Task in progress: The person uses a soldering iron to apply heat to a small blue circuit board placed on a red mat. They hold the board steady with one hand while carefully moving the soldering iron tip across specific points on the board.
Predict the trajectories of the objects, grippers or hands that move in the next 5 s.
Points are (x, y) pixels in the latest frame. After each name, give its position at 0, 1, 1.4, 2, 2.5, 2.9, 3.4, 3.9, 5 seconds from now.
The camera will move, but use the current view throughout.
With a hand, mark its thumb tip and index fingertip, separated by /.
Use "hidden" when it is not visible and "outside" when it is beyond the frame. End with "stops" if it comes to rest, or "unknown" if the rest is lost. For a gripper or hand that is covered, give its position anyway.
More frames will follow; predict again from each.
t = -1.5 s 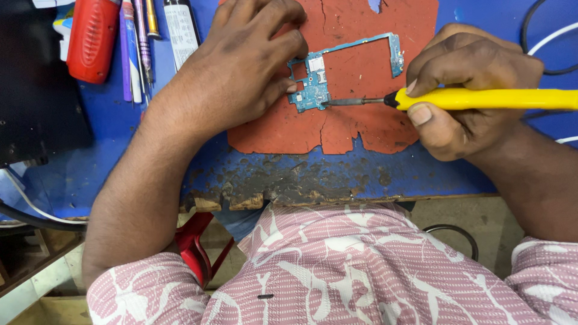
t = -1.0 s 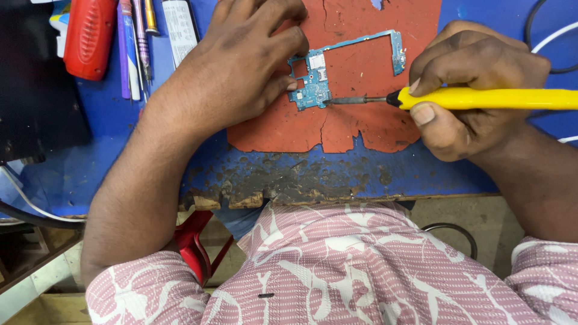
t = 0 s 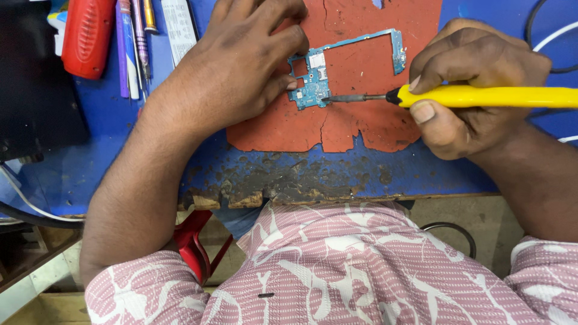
yellow soldering iron: (458, 96) (459, 98) (457, 100) (457, 100) (459, 99) (460, 97) (458, 102) (458, 104) (451, 110)
left hand: (290, 81)/(293, 50) (291, 82)/(293, 54) (291, 83)/(291, 55) (285, 82)/(292, 53) (289, 82)/(292, 55) (285, 83)/(292, 54) (290, 85)/(291, 58) (290, 87)/(291, 58) (294, 117)/(291, 57)
right hand: (415, 99)/(430, 79) (415, 100)/(433, 78) (411, 100)/(431, 78) (409, 100)/(431, 79) (414, 99)/(434, 78) (416, 102)/(435, 79) (412, 103)/(431, 79) (412, 105)/(432, 80) (399, 114)/(416, 97)

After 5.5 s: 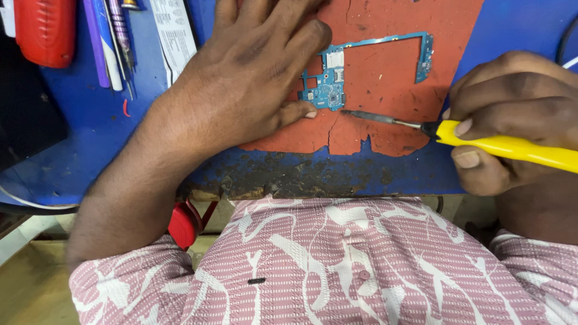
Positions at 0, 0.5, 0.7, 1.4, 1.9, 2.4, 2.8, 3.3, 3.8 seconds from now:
yellow soldering iron: (510, 147) (511, 141) (510, 142) (509, 150) (506, 142) (504, 145) (502, 145) (498, 140) (494, 138)
right hand: (440, 145)/(462, 126) (441, 145)/(469, 122) (441, 145)/(468, 124) (437, 141)/(465, 128) (437, 136)/(467, 124) (434, 140)/(464, 122) (430, 135)/(464, 116) (432, 127)/(459, 110) (429, 123)/(459, 106)

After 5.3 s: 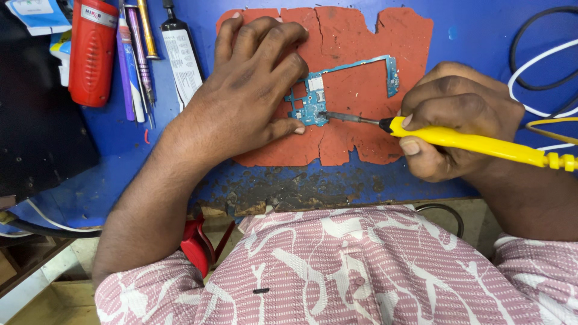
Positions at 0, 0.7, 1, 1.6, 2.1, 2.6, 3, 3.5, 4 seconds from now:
right hand: (394, 133)/(413, 114) (392, 134)/(411, 115) (393, 132)/(412, 113) (391, 131)/(410, 113) (399, 124)/(421, 108) (399, 123)/(422, 104) (399, 121)/(424, 103) (399, 119)/(422, 105) (397, 121)/(418, 105)

